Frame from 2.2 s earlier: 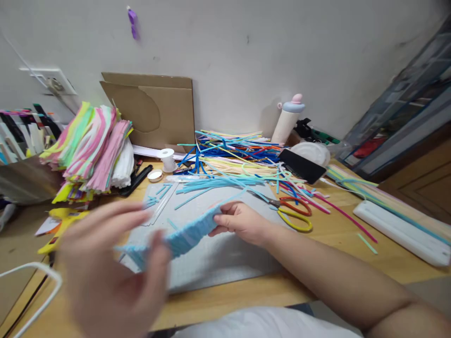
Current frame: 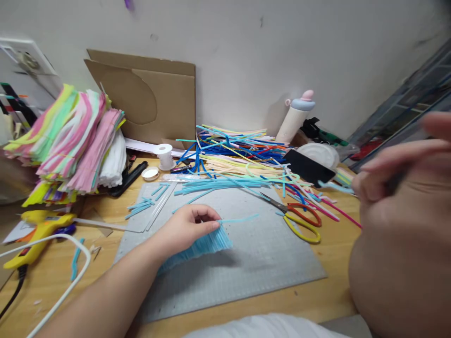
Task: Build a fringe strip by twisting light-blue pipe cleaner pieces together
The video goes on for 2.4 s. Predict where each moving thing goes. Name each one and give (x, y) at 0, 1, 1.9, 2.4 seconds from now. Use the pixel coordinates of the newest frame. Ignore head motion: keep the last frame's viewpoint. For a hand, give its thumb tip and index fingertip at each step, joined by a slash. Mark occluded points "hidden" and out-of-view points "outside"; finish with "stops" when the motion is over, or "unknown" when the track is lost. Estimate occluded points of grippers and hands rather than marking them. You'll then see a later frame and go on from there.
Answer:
right hand: (398, 150)/(360, 122) (223, 224)/(225, 239) (219, 230)/(223, 229) (219, 228)/(222, 230)

